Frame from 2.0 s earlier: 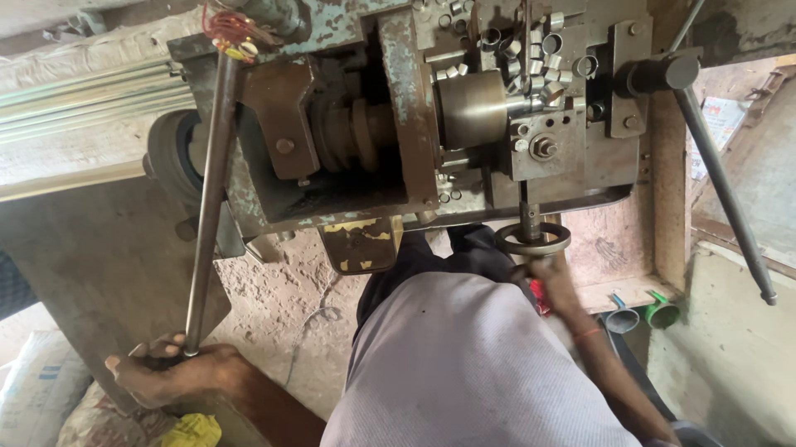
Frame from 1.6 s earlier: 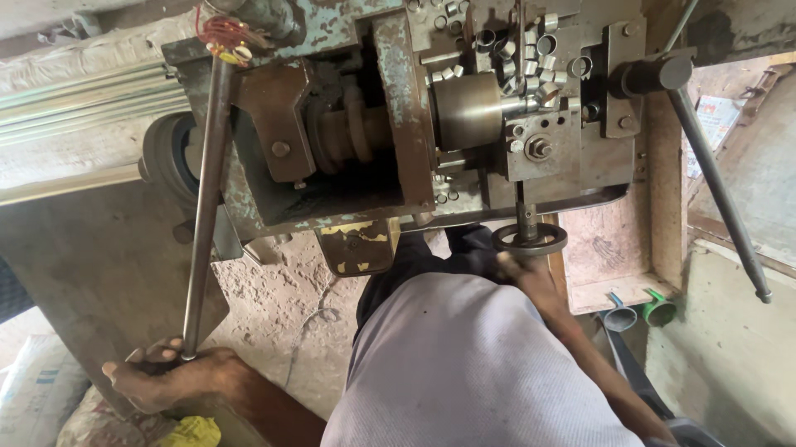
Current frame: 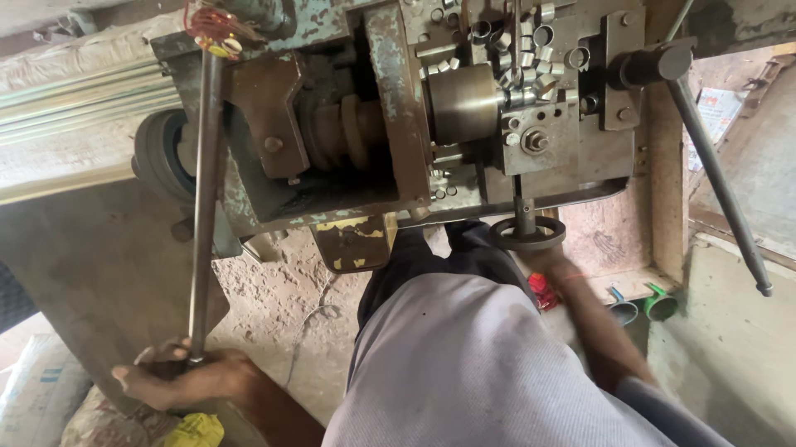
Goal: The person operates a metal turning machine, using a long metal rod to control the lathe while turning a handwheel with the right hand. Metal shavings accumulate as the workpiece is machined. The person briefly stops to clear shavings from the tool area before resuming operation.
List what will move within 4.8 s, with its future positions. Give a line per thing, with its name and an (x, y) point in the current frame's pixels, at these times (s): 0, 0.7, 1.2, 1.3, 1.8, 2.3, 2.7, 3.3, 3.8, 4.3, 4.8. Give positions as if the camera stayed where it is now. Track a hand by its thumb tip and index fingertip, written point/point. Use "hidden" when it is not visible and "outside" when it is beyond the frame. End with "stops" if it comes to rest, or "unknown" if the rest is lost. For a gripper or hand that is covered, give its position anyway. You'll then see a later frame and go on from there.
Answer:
right hand: (510, 243)/(501, 234) (509, 248)/(514, 242) (591, 219)/(550, 237) (589, 219)/(553, 247) (493, 244)/(502, 241) (504, 254)/(509, 248) (513, 260)/(507, 244) (576, 228)/(545, 229) (594, 216)/(563, 251) (507, 239)/(510, 240) (511, 232)/(507, 222)

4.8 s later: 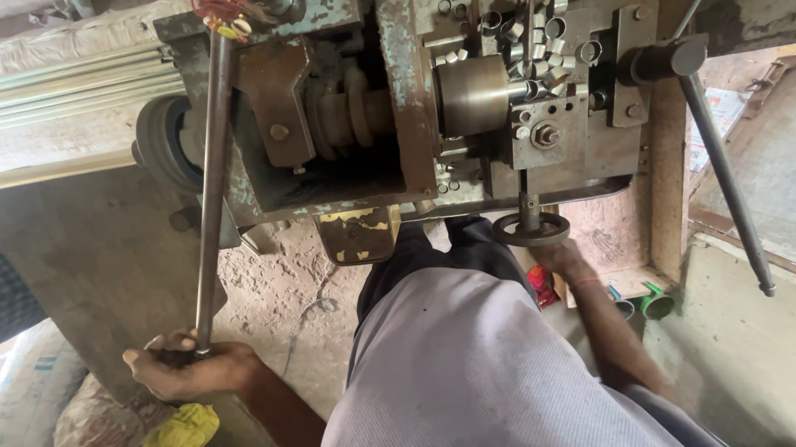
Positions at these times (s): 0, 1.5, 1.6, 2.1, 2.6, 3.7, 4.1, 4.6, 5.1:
left hand: (124, 361)/(155, 351) (112, 360)/(140, 343) (111, 361)/(140, 342) (111, 362)/(143, 347) (125, 369)/(158, 353) (111, 356)/(144, 343) stops
right hand: (513, 230)/(508, 220) (594, 214)/(564, 249) (596, 213)/(565, 250) (520, 235)/(519, 233) (528, 236)/(515, 223) (591, 215)/(550, 232) (554, 229)/(531, 249) (535, 252)/(525, 255) (510, 249)/(504, 234)

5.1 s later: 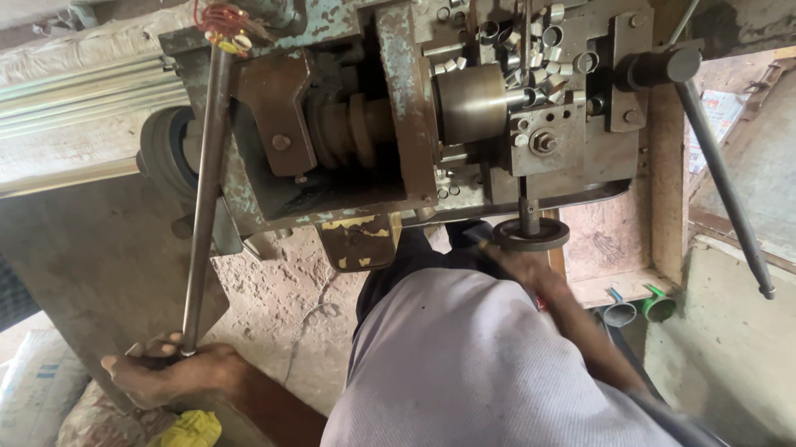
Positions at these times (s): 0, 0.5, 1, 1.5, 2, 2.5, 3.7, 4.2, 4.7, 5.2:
right hand: (505, 255)/(500, 240) (518, 245)/(510, 250) (588, 226)/(547, 249) (505, 245)/(509, 241) (502, 260)/(498, 251) (525, 256)/(513, 249) (562, 230)/(537, 256) (531, 263)/(526, 263) (509, 252)/(498, 233) (507, 245)/(505, 258)

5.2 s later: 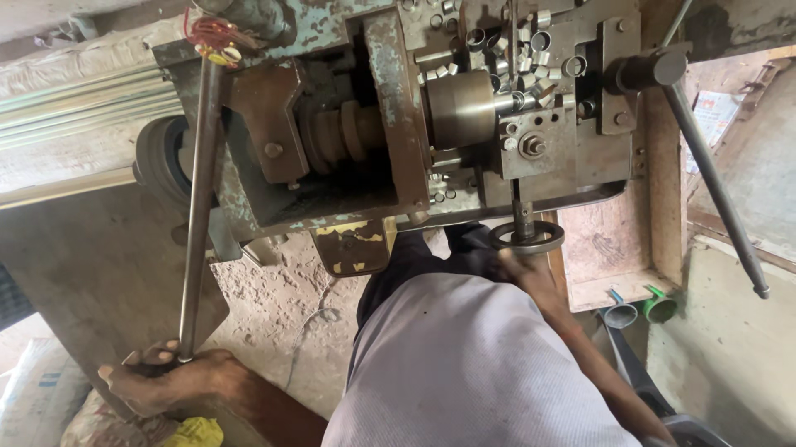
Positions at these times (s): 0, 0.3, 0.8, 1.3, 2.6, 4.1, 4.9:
right hand: (508, 245)/(506, 258) (584, 223)/(545, 235) (569, 229)/(546, 263) (543, 249)/(531, 257) (592, 225)/(550, 242) (517, 244)/(503, 234) (583, 225)/(547, 235)

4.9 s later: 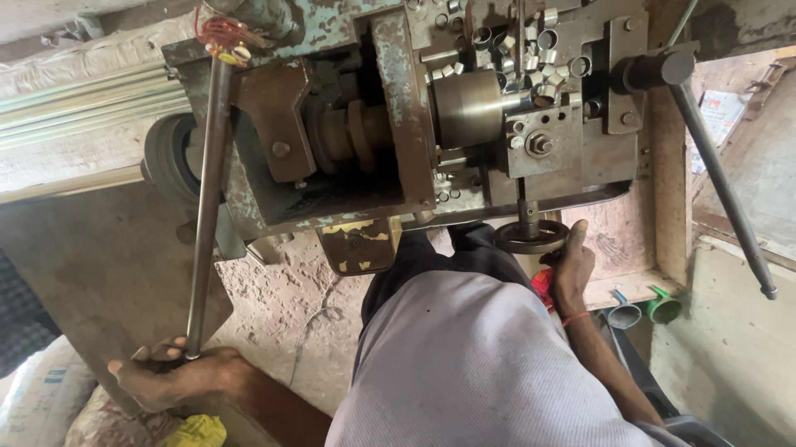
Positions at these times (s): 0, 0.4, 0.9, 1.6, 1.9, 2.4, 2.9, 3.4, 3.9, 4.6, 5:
right hand: (586, 226)/(550, 236) (590, 216)/(557, 252) (518, 242)/(517, 239) (505, 253)/(500, 237) (541, 245)/(537, 238) (592, 221)/(553, 242) (559, 234)/(542, 255) (537, 258)/(534, 263) (501, 260)/(499, 247) (585, 227)/(549, 237) (595, 218)/(558, 249)

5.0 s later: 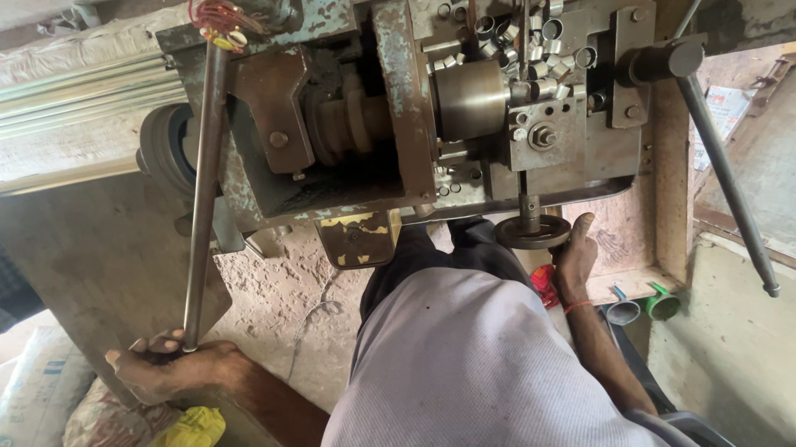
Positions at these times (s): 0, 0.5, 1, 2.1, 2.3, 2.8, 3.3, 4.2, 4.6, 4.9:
long steel lever with red thread: (204, 197) (202, 195) (208, 197) (206, 195) (205, 195) (206, 193) (211, 192) (205, 196) (204, 195) (232, 179)
round metal handwheel: (532, 232) (531, 230) (531, 228) (534, 231) (533, 231) (535, 231) (536, 231) (533, 232) (533, 229) (548, 240)
left hand: (108, 356)/(148, 353) (107, 356)/(144, 345) (120, 363)/(156, 354) (110, 353)/(147, 344) (110, 354)/(147, 343) (110, 352)/(145, 339) (122, 353)/(152, 343) (110, 355)/(146, 347) (111, 359)/(146, 348) (124, 335)/(157, 321)
right hand: (596, 213)/(558, 245) (525, 239)/(528, 238) (523, 234)/(511, 223) (587, 217)/(556, 250) (595, 218)/(563, 253) (551, 239)/(548, 243) (521, 235)/(513, 223) (593, 219)/(552, 232) (594, 220)/(555, 248) (511, 249)/(505, 241)

